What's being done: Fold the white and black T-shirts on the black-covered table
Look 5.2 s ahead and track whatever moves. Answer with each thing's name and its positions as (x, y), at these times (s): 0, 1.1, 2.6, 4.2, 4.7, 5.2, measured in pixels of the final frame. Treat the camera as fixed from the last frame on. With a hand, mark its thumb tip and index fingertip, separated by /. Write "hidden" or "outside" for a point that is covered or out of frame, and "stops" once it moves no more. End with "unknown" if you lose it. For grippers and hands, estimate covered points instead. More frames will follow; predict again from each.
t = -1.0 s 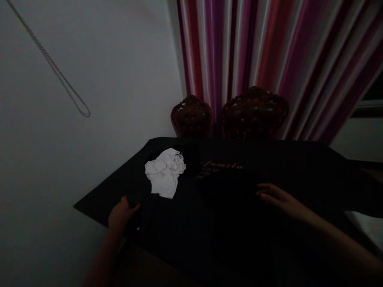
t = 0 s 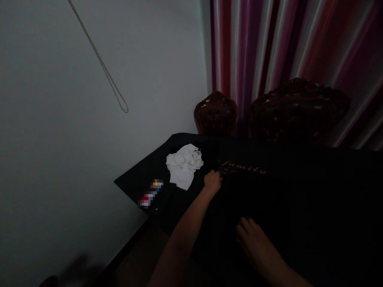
plain black T-shirt: (245, 219) (267, 218) (267, 247) hidden hidden hidden
black Chanel logo T-shirt: (209, 156) (209, 156) (209, 156) (209, 156) (211, 160) (223, 167)
white T-shirt: (184, 165) (184, 165) (184, 165) (184, 165) (184, 165) (170, 161)
left hand: (221, 180)/(218, 178) (254, 215)/(262, 204) (233, 210)/(231, 215) (260, 205)/(254, 192) (198, 168)/(199, 161) (188, 158)/(187, 156)
right hand: (236, 242)/(235, 235) (287, 184)/(289, 181) (303, 237)/(301, 245) unknown

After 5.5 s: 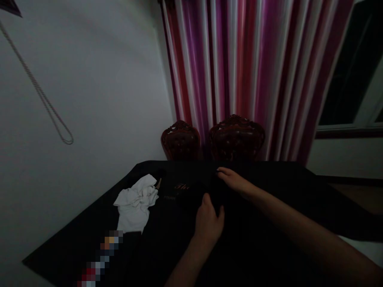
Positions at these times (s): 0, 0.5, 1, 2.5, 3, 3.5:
black Chanel logo T-shirt: (206, 203) (241, 286) (265, 253) (242, 255) (225, 247) (213, 241)
left hand: (216, 205)/(210, 194) (178, 190)/(185, 182) (158, 149)/(152, 157) unknown
right hand: (218, 175)/(214, 176) (287, 210)/(279, 204) (382, 136)/(367, 143) (280, 194)/(280, 194) (219, 169)/(220, 169) (200, 193)/(199, 190)

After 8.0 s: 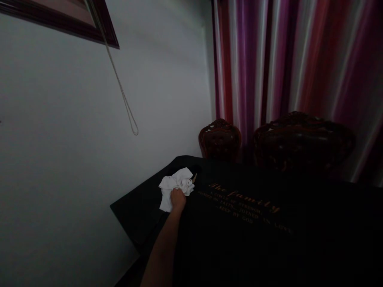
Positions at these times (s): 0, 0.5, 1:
white T-shirt: (176, 187) (204, 176) outside
left hand: (187, 189)/(184, 188) (186, 151)/(189, 149) (221, 202)/(228, 202)

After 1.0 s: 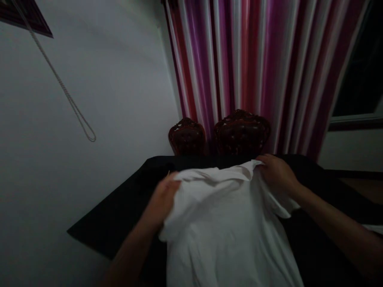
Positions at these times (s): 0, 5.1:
white T-shirt: (227, 231) (220, 227)
right hand: (258, 167)/(252, 164) (198, 171)/(200, 170)

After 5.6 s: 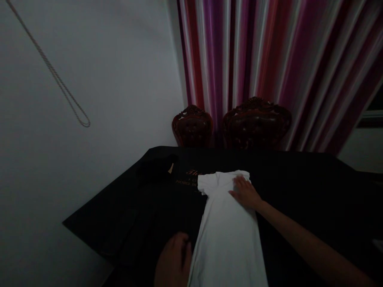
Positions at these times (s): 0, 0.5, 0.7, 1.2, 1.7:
white T-shirt: (227, 227) (227, 220) (226, 219) (230, 231) (229, 223)
left hand: (188, 247)/(191, 244) (207, 184)/(200, 184) (206, 181)/(202, 180) (220, 207)/(220, 191) (211, 206)/(220, 201)
right hand: (232, 192)/(234, 180) (213, 199)/(225, 184) (213, 198)/(225, 182) (235, 221)/(234, 216) (232, 195)/(234, 183)

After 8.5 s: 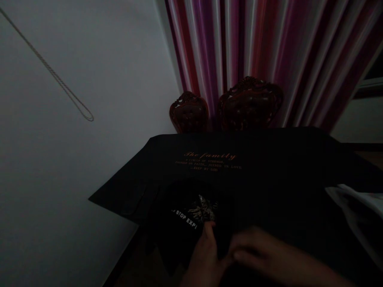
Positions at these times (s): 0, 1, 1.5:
black T-shirt with text and graphic: (189, 219) (203, 209) hidden
left hand: (226, 254)/(216, 225) (86, 147)/(100, 145) unknown
right hand: (234, 231)/(224, 232) (283, 129)/(274, 131) unknown

